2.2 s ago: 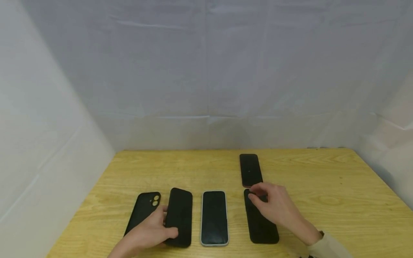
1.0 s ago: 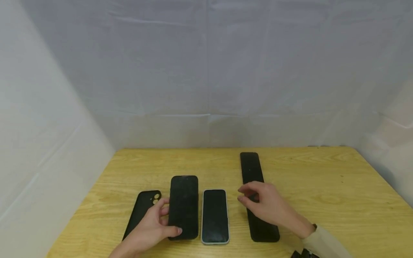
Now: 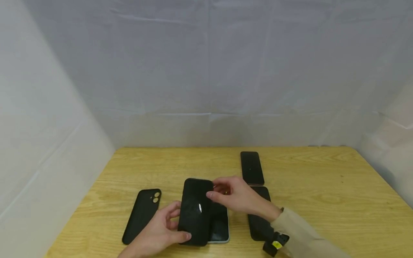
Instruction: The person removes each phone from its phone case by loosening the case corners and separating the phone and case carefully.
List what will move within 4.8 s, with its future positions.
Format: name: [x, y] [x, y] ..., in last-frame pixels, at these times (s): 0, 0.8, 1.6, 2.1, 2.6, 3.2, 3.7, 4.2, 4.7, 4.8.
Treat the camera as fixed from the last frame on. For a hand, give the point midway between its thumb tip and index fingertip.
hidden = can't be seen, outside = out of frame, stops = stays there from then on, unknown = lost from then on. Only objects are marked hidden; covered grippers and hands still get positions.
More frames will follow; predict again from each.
pink-edged phone: [196, 212] [196, 214] [198, 217] [197, 220] [197, 220] [191, 207] [187, 197] stops
black phone case: [196, 213] [196, 214] [198, 218] [197, 220] [197, 221] [191, 208] [187, 198] stops
left hand: [186, 213] [187, 217] [188, 221] [187, 225] [187, 225] [182, 209] [179, 200] stops
right hand: [203, 187] [205, 194] [216, 197] [218, 197] [209, 201] [201, 196] [197, 214] [196, 219] [196, 222] [197, 222]

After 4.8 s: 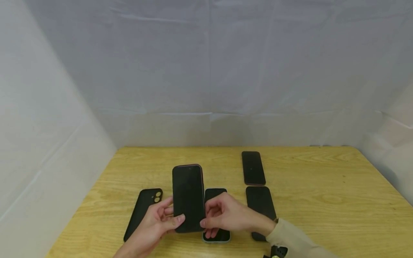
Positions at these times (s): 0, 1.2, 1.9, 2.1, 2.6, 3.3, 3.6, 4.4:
pink-edged phone: [188, 199] [194, 200] [192, 197] [191, 196] [188, 194] [186, 193] [187, 193] [191, 188]
black phone case: [188, 199] [194, 201] [192, 198] [192, 197] [190, 195] [187, 194] [187, 194] [190, 190]
left hand: [181, 202] [187, 205] [185, 201] [184, 200] [182, 198] [178, 196] stops
right hand: [197, 222] [205, 221] [200, 217] [197, 216] [200, 215] [197, 207] [196, 205] [195, 203]

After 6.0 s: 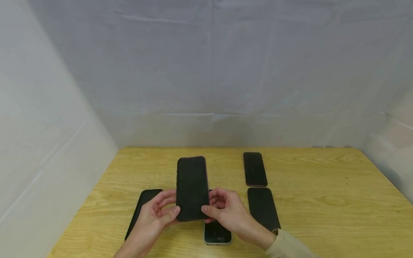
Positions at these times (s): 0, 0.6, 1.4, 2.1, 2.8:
pink-edged phone: [193, 188] [193, 189] [194, 191] [196, 190] [203, 181]
black phone case: [192, 189] [191, 189] [177, 191] [178, 191] [181, 193]
left hand: [176, 195] [173, 196] [172, 196] [170, 197] [167, 199]
right hand: [198, 201] [199, 201] [200, 203] [202, 201] [207, 191]

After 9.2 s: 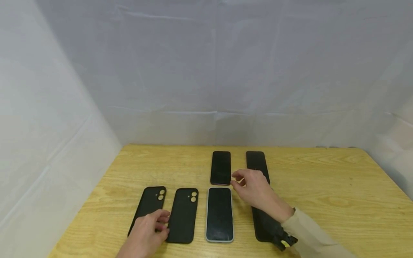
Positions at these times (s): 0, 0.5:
left hand: [166, 219] [176, 213]

